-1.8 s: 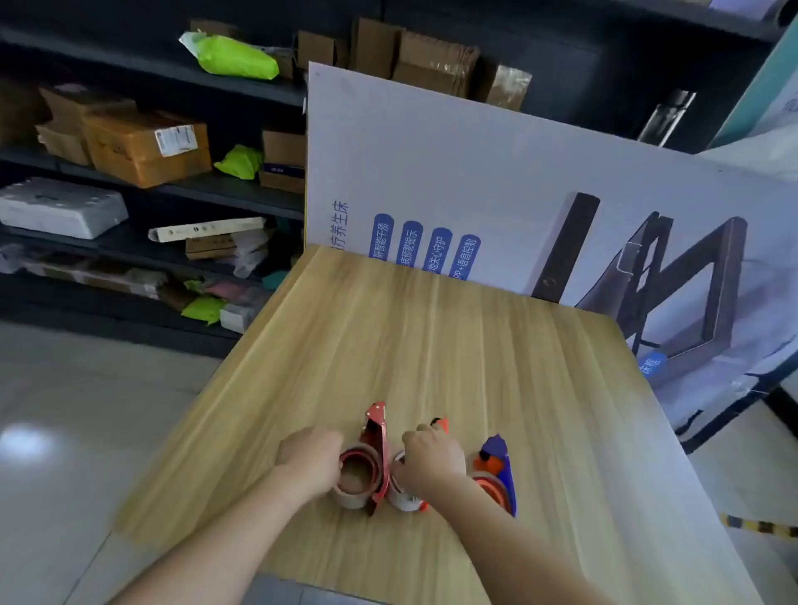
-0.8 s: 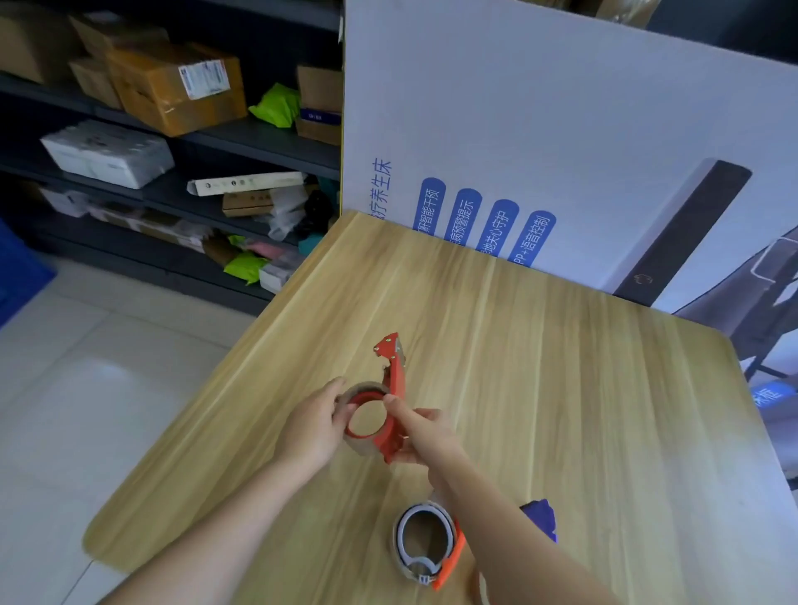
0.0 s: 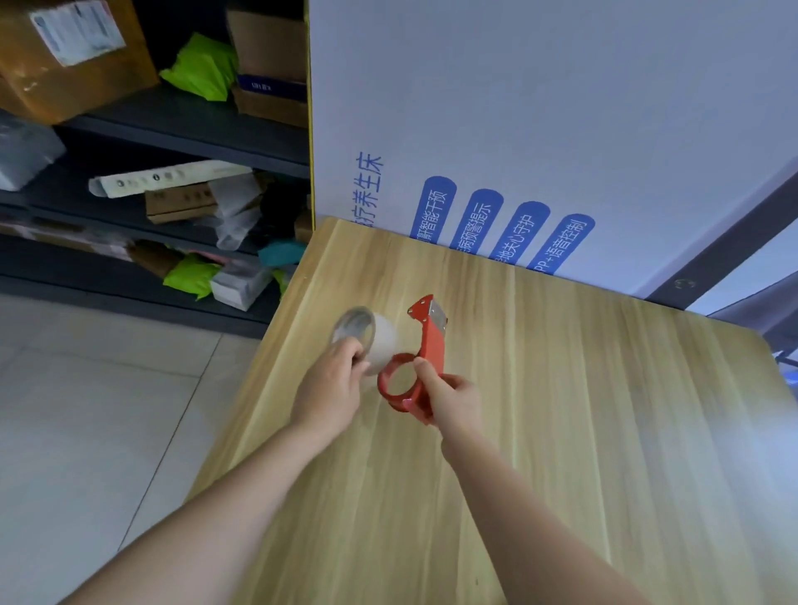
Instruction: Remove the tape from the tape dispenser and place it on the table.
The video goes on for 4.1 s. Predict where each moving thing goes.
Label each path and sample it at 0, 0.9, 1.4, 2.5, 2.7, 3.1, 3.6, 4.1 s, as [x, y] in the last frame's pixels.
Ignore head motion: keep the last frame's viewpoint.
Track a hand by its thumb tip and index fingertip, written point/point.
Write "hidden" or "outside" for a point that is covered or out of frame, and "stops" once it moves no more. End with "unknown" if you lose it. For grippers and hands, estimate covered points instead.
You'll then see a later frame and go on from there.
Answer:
red tape dispenser: [421, 362] [406, 480] outside outside stops
orange and grey tape dispenser: outside outside outside outside outside outside outside [642, 563]
thin white tape roll: outside outside outside outside outside outside outside [629, 604]
left hand: [365, 359]/[363, 361] [368, 475]/[373, 476] outside outside/[524, 593] outside outside outside/[633, 596] [623, 577]/[619, 589]
right hand: [415, 362]/[417, 388] [417, 512]/[418, 491] outside outside outside/[619, 583] outside outside [643, 547]/[621, 561]

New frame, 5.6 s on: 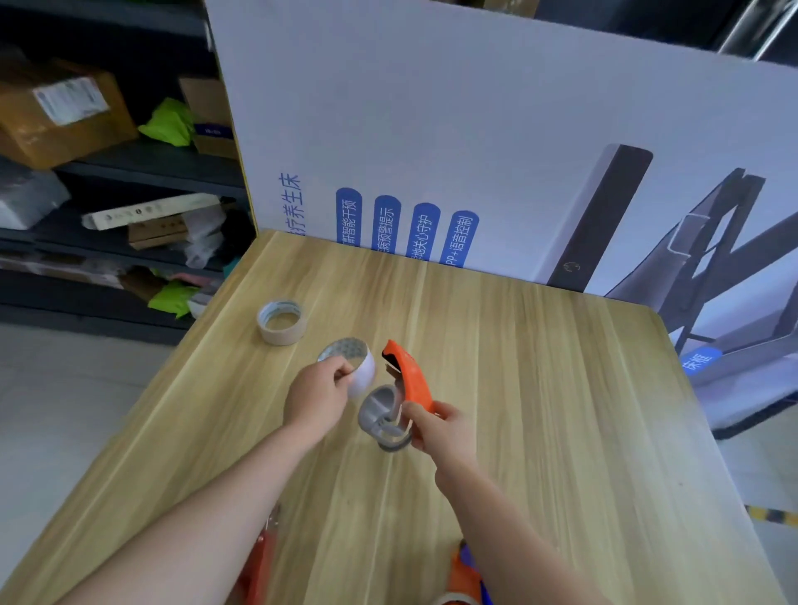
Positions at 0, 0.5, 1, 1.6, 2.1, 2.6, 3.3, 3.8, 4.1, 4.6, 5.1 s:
orange and grey tape dispenser: [399, 395] [401, 386] [390, 445] outside [355, 603] stops
blue and orange tape dispenser: [466, 575] [466, 575] [466, 575] [466, 575] [466, 575] [477, 585] [523, 443] [509, 402] [507, 409] [525, 512] outside
thin white tape roll: [348, 364] [367, 345] stops
thin tape roll with red core: [454, 600] [454, 600] [454, 600] [454, 600] [454, 600] outside [498, 463] [461, 369] [464, 365] [464, 377] [464, 377]
left hand: [345, 378]/[351, 384] [368, 356]/[374, 353] [360, 443]/[371, 436] outside/[343, 599] outside/[429, 594] [460, 589]/[466, 589] [509, 496]/[500, 493] [466, 385]/[468, 391] [481, 382]/[481, 382] [493, 513]/[501, 505] outside
right hand: [403, 411]/[410, 414] [403, 393]/[421, 389] [398, 478]/[400, 469] outside [487, 604]/[506, 586] outside/[505, 589] [523, 455]/[524, 475] [506, 406]/[515, 414] [507, 412]/[516, 421] [532, 525]/[531, 525] outside

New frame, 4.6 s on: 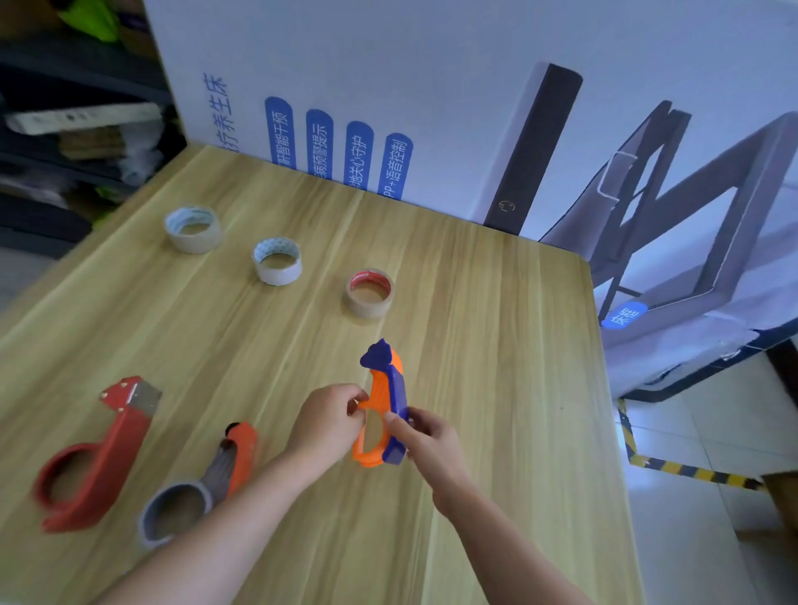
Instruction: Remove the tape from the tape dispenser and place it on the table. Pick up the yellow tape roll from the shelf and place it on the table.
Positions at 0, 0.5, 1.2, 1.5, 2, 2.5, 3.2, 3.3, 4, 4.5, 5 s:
blue and orange tape dispenser: [382, 404] [360, 538] [367, 529] stops
left hand: [358, 408]/[368, 403] [338, 532]/[347, 514] [138, 509]/[146, 499] outside unknown
right hand: [384, 414]/[390, 419] [363, 564]/[372, 527] [239, 498]/[265, 444] outside outside unknown

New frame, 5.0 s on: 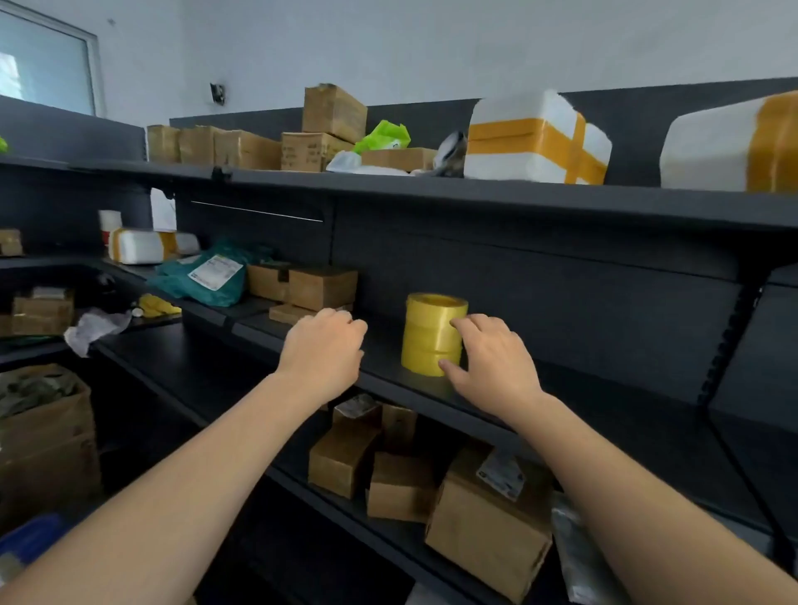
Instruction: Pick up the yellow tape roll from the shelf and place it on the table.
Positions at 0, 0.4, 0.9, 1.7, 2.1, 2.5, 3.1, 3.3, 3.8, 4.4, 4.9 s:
yellow tape roll: [436, 311] [436, 311] [436, 312] [419, 309] [419, 310] [422, 313] [510, 344] [599, 393] hidden hidden hidden
stack of yellow tape rolls: [430, 349] [430, 349] [431, 352] [415, 355] [414, 355] [421, 363] [505, 407] [588, 477] hidden hidden hidden
left hand: [365, 345]/[362, 327] [408, 295]/[400, 293] [426, 292]/[420, 304] [403, 319]/[403, 308] [393, 307]/[409, 308] [397, 327]/[400, 309] [471, 377]/[484, 344] [543, 429]/[563, 389] unknown
right hand: [438, 359]/[453, 322] [441, 303]/[454, 286] [443, 300]/[451, 318] [412, 332]/[446, 309] [431, 315]/[450, 318] [451, 336]/[451, 320] [543, 400]/[555, 371] [654, 481]/[661, 435] unknown

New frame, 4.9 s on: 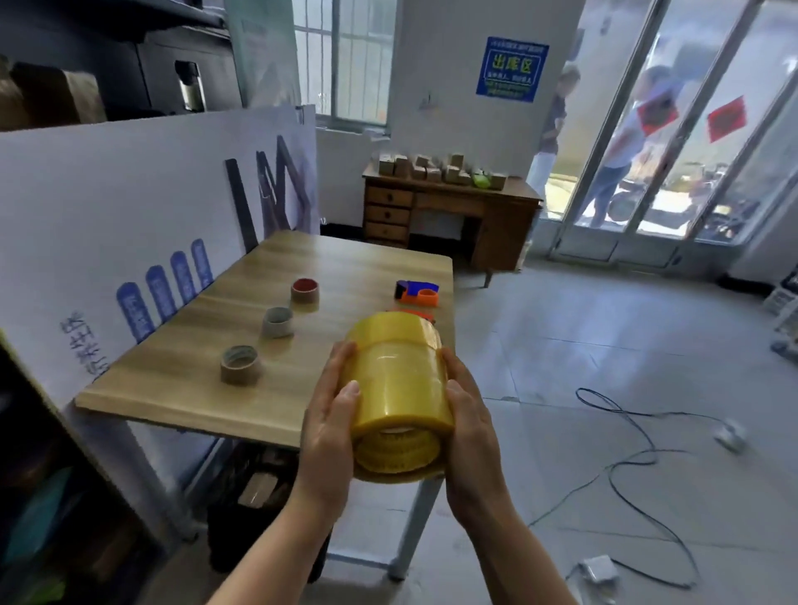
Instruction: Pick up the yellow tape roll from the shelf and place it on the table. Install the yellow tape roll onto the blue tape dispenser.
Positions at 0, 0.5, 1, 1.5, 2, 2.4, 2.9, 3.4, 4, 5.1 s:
yellow tape roll: [394, 332] [492, 279] [486, 251] [455, 236] [433, 241] [420, 255] [414, 252] [420, 217] [433, 190] [447, 178]
stack of yellow tape rolls: [399, 412] [501, 324] [495, 280] [466, 256] [442, 252] [426, 260] [423, 258] [423, 258] [423, 258] hidden
left hand: [354, 380]/[354, 332] [479, 302]/[467, 281] [472, 266]/[467, 254] [446, 242]/[440, 241] [422, 241]/[426, 247] [405, 249]/[411, 254] [406, 244]/[404, 247] [411, 216]/[408, 216] [422, 194]/[416, 187] [434, 167]/[429, 167]
right hand: [450, 376]/[442, 340] [524, 301]/[515, 284] [509, 262]/[503, 251] [471, 235]/[461, 236] [439, 236]/[443, 237] [419, 233]/[417, 254] [411, 246]/[412, 252] [418, 197]/[414, 212] [447, 182]/[433, 184] [454, 169]/[450, 172]

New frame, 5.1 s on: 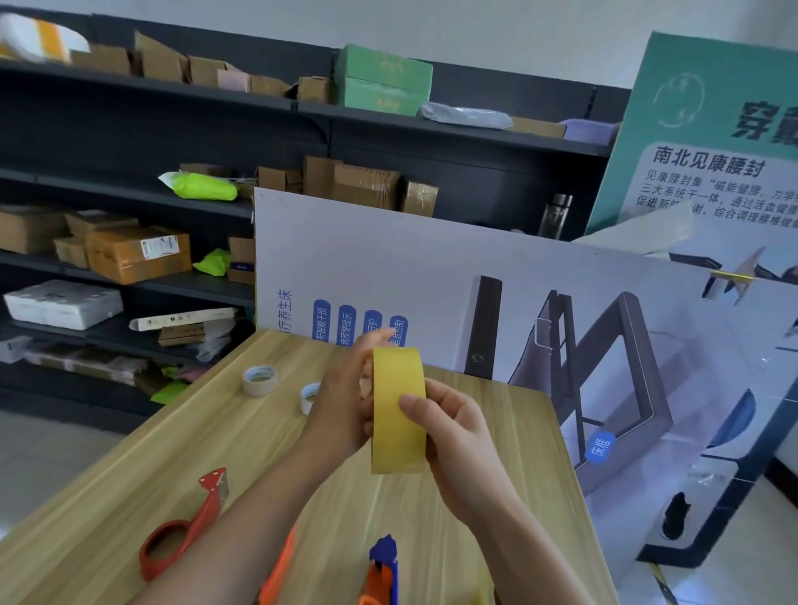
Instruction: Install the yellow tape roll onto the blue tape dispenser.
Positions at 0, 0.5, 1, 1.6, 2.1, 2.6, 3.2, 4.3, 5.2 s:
blue and orange tape dispenser: [382, 574] [382, 574] [382, 574] [382, 574] [382, 574] [382, 574] [382, 574] [382, 574] [386, 595]
yellow tape roll: [398, 409] [395, 412] [403, 423] [390, 414] [390, 415] [392, 417] [395, 423] [389, 510] outside
left hand: [401, 364]/[411, 362] [383, 384]/[393, 365] [379, 383]/[399, 360] [388, 372]/[399, 349] [386, 381]/[400, 350] [382, 368]/[405, 354] [389, 380]/[393, 384] [371, 502]/[363, 483] [330, 590]/[346, 571]
right hand: [399, 400]/[379, 392] [402, 386]/[380, 378] [410, 389]/[386, 394] [395, 416]/[370, 385] [394, 406]/[370, 386] [398, 396]/[372, 393] [390, 388]/[371, 390] [353, 527]/[361, 511] [407, 592]/[406, 601]

